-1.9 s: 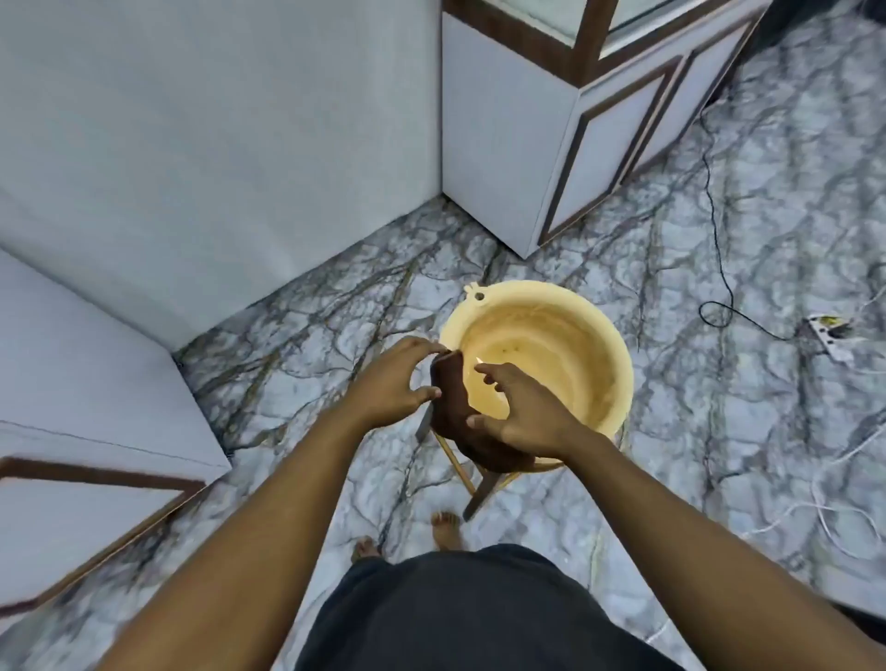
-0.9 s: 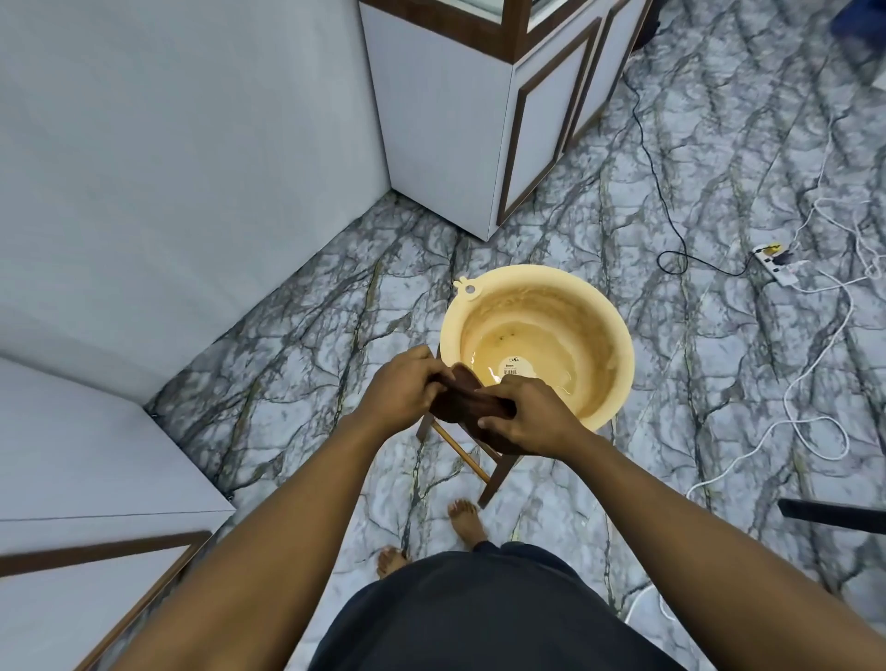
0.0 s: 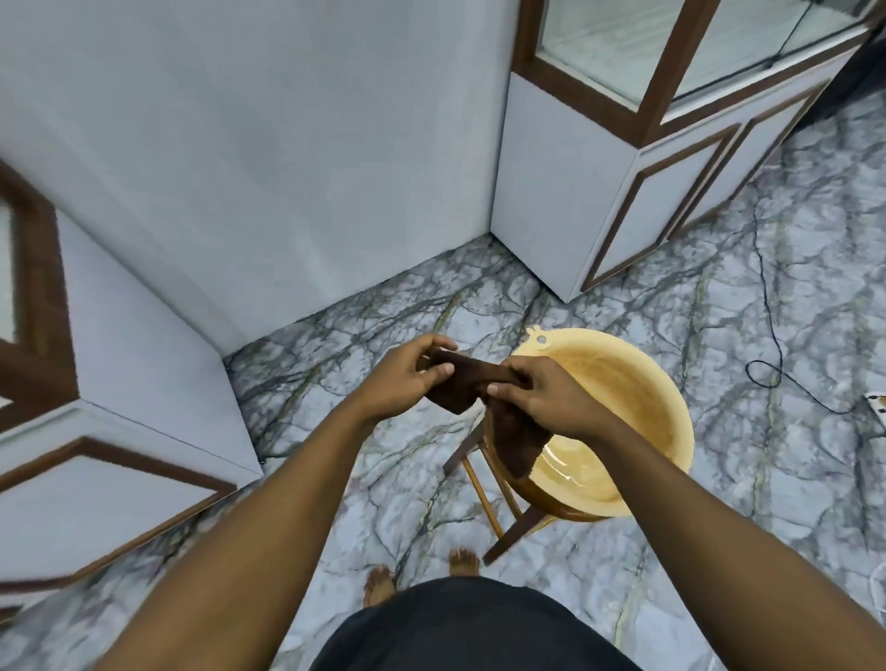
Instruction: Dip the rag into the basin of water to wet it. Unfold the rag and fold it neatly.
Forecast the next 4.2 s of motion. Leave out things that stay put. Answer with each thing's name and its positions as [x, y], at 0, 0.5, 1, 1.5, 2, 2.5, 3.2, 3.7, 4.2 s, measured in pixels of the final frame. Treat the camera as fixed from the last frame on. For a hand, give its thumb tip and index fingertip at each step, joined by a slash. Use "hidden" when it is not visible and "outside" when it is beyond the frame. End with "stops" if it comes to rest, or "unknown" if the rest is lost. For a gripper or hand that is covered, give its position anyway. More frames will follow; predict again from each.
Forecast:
dark brown rag: [496, 401] [405, 358] [305, 328] [56, 187] outside outside outside outside outside
left hand: [444, 363]/[453, 348] [313, 343]/[324, 317] [159, 329]/[168, 292] outside outside outside outside outside outside
right hand: [486, 385]/[496, 393] [413, 341]/[404, 324] [274, 321]/[268, 298] [43, 183]/[26, 157] outside outside outside outside outside

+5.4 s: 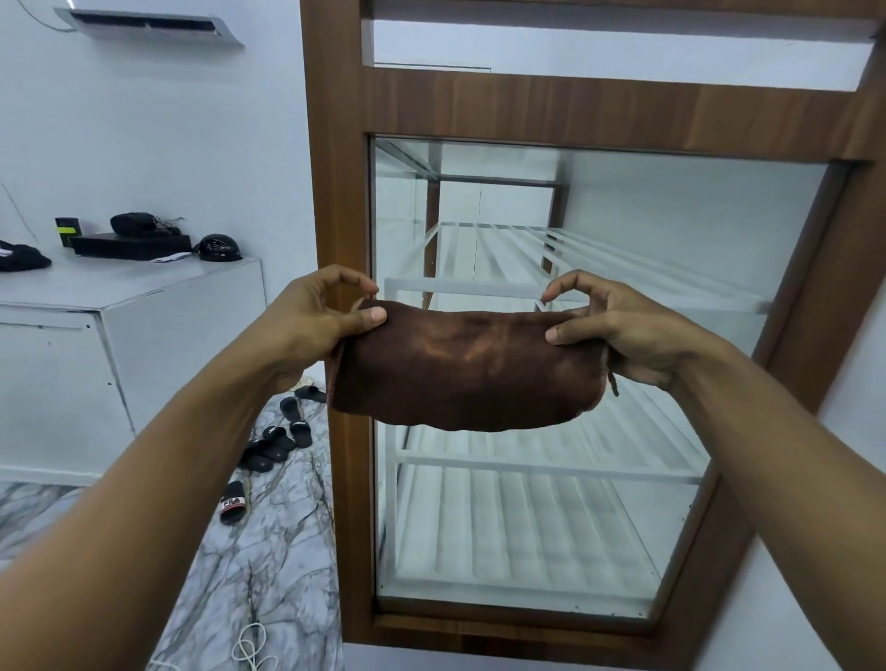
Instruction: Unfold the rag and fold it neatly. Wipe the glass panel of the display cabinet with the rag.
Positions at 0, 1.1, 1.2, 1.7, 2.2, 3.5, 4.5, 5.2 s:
dark brown rag: [471, 368] [476, 334] [476, 336] [477, 341] [486, 330] [476, 255] [476, 242] [460, 217]
left hand: [384, 310]/[381, 294] [386, 238]/[391, 234] [402, 230]/[399, 223] [486, 271]/[485, 249] [507, 310]/[505, 227] [395, 254]/[406, 212] [386, 260]/[351, 202] [410, 309]/[399, 252]
right hand: [550, 340]/[549, 302] [562, 320]/[558, 315] [559, 323]/[554, 317] [512, 298]/[501, 283] [511, 295]/[517, 268] [428, 272]/[459, 200] [436, 269]/[462, 203] [421, 257]/[425, 190]

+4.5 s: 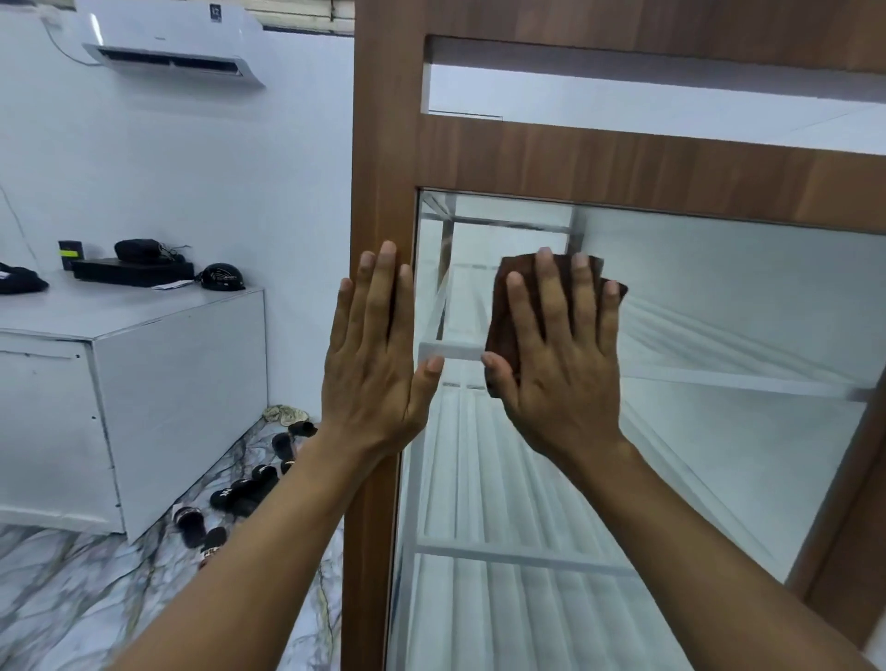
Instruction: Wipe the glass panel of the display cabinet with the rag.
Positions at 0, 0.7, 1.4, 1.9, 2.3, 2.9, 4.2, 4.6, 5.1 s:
dark brown rag: [537, 311] [518, 282] [579, 297] [551, 307] [549, 308] [514, 269] [490, 437] [489, 532] [465, 559]
left hand: [434, 331]/[393, 261] [452, 382]/[442, 317] [453, 357]/[433, 289] [428, 366]/[406, 292] [405, 373]/[401, 294] [400, 373]/[398, 296] [396, 502]/[389, 435] [399, 604]/[389, 542] [392, 599]/[402, 552]
right hand: [486, 339]/[523, 266] [469, 324]/[479, 250] [532, 335]/[545, 262] [507, 331]/[521, 256] [506, 340]/[513, 263] [455, 311]/[469, 238] [453, 463]/[459, 404] [454, 551]/[459, 502] [443, 587]/[436, 536]

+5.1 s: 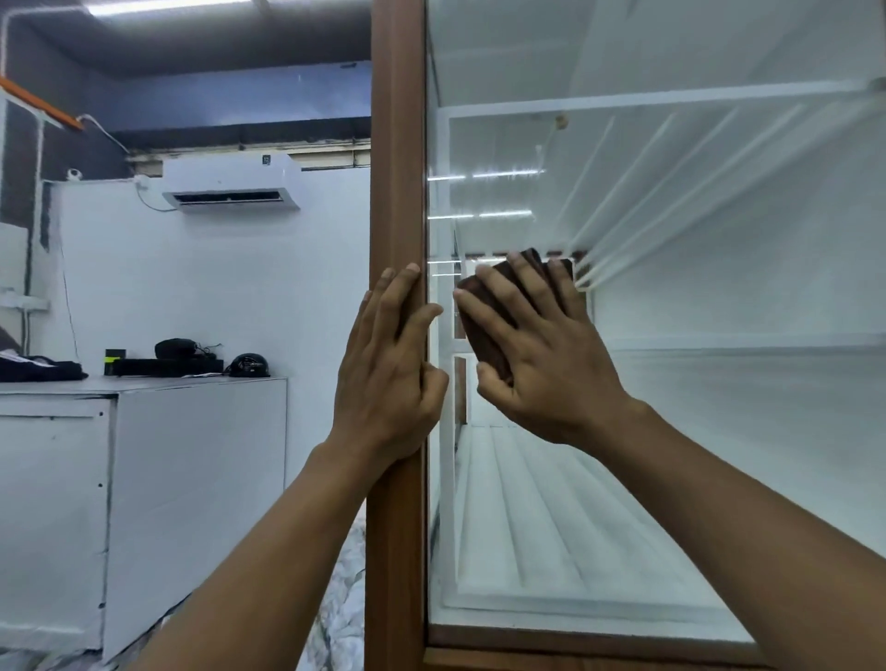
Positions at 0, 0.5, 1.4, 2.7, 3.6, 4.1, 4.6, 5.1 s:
dark brown rag: [509, 307] [513, 326] [566, 289] [510, 390] [481, 503] [488, 560] [544, 474] [578, 153]
left hand: [427, 360]/[435, 305] [431, 374]/[436, 321] [433, 379]/[432, 321] [427, 452]/[408, 374] [427, 489]/[433, 427] [421, 492]/[433, 430] [438, 480]/[436, 416] [483, 189]/[481, 130]
right hand: [489, 358]/[472, 285] [489, 383]/[474, 306] [513, 322]/[517, 246] [469, 434]/[481, 350] [440, 567]/[451, 474] [460, 620]/[458, 525] [519, 505]/[522, 415] [545, 200]/[546, 122]

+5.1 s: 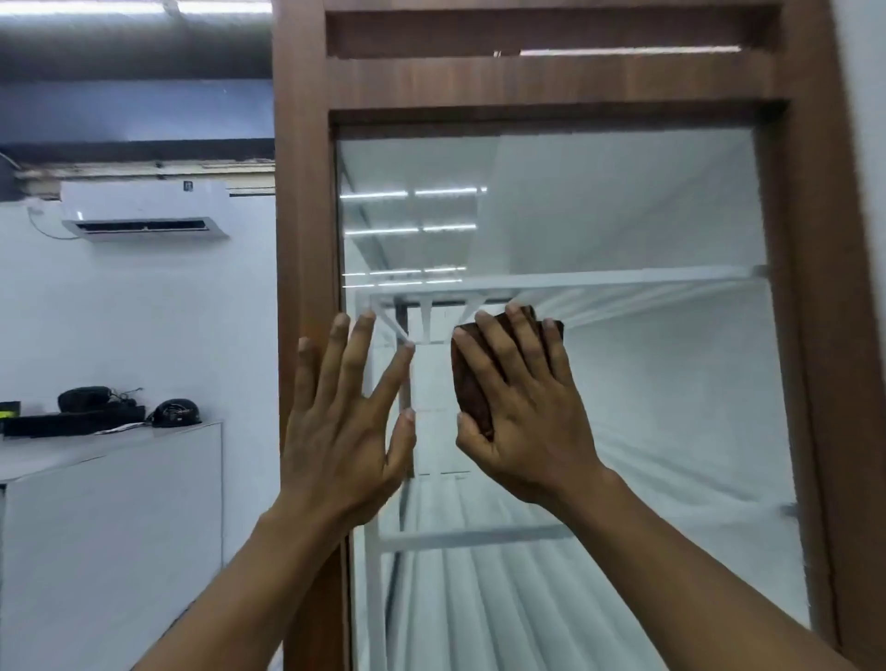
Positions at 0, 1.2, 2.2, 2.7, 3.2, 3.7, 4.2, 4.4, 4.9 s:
dark brown rag: [498, 360] [630, 178] [641, 203] [634, 270] [671, 245] [726, 251] [718, 280] [599, 370] [689, 407]
left hand: [403, 403]/[399, 335] [487, 234]/[470, 175] [545, 236]/[527, 186] [530, 270]/[516, 213] [531, 297]/[512, 235] [528, 307]/[507, 243] [529, 357]/[510, 298] [529, 360]/[507, 299] [545, 448]/[522, 379]
right hand: [468, 405]/[466, 325] [591, 210]/[613, 140] [614, 243]/[617, 168] [623, 301]/[618, 229] [630, 288]/[636, 210] [671, 285]/[690, 212] [678, 305]/[704, 239] [582, 413]/[567, 336] [665, 438]/[673, 362]

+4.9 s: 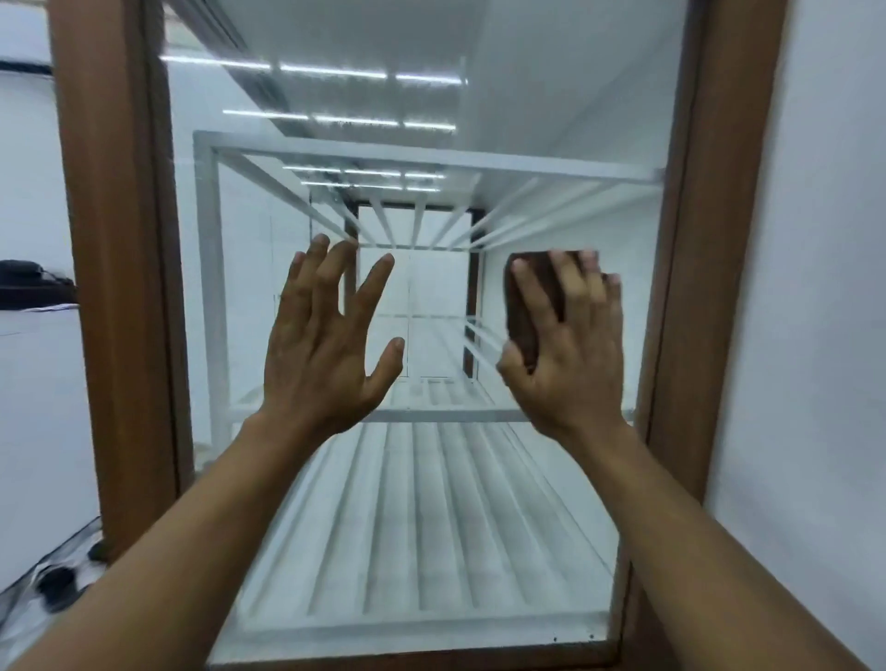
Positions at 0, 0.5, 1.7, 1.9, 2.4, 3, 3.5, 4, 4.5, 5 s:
dark brown rag: [548, 302] [585, 330] [577, 539] [454, 586] [553, 602] [452, 499] [392, 438] [340, 111] outside outside
left hand: [396, 330]/[377, 255] [396, 364]/[379, 285] [364, 513]/[354, 449] [389, 551]/[381, 489] [365, 574]/[348, 512] [336, 531]/[311, 470] [329, 434]/[318, 375] [281, 162]/[263, 73] [228, 29]/outside [129, 26]/outside
right hand: [521, 332]/[541, 253] [548, 355]/[584, 279] [541, 557]/[580, 499] [439, 623]/[424, 566] [522, 624]/[543, 563] [396, 548]/[405, 483] [369, 471]/[361, 401] [302, 149]/[307, 51] [271, 25]/outside [160, 20]/outside

